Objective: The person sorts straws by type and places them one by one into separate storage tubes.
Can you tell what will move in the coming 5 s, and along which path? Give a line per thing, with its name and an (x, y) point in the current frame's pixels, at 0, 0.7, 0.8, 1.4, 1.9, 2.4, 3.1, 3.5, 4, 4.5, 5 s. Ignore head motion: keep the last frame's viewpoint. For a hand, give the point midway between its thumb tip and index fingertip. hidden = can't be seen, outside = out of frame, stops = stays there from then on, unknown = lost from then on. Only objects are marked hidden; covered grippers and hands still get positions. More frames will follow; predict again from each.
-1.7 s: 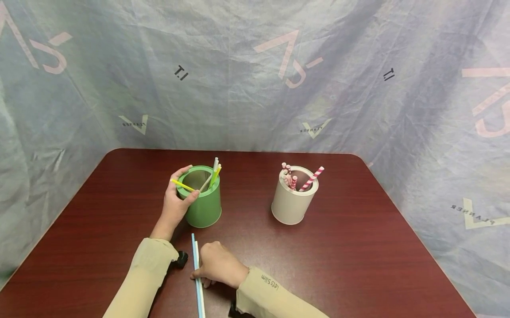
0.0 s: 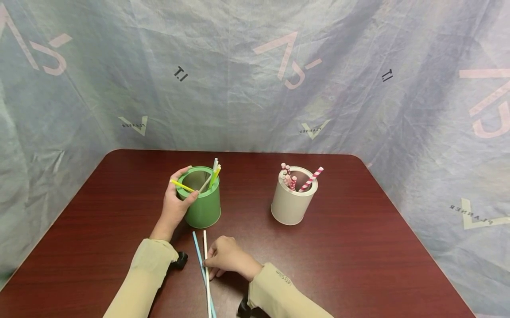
white straw: (207, 274) (209, 266) (209, 264) (210, 250) (209, 235) (209, 218) (222, 179) (218, 179) (212, 176) (205, 183) (207, 183)
right hand: (206, 267) (203, 255) (203, 254) (204, 241) (203, 232) (202, 219) (216, 181) (212, 179) (205, 177) stops

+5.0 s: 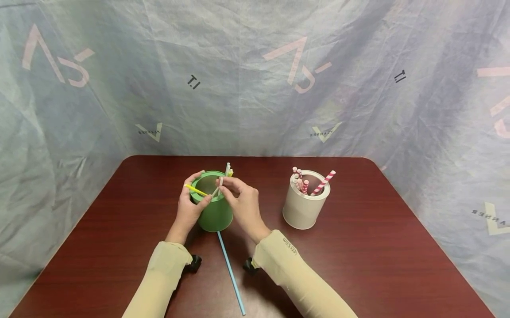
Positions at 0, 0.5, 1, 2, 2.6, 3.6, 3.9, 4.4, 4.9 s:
right hand: (218, 184) (227, 185) (235, 191) (233, 209) (226, 231) (226, 262) (229, 265) (230, 263) (227, 261)

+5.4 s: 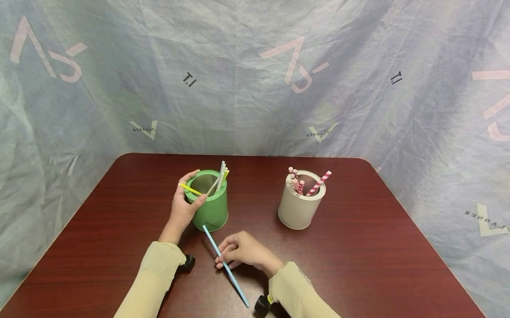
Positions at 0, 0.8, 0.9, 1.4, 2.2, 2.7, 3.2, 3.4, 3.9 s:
light blue straw: (226, 266) (223, 246) (223, 241) (226, 198) (240, 172) (227, 172) (218, 173) stops
right hand: (218, 258) (217, 240) (218, 235) (223, 197) (236, 171) (222, 173) (214, 178) (214, 179) (218, 181)

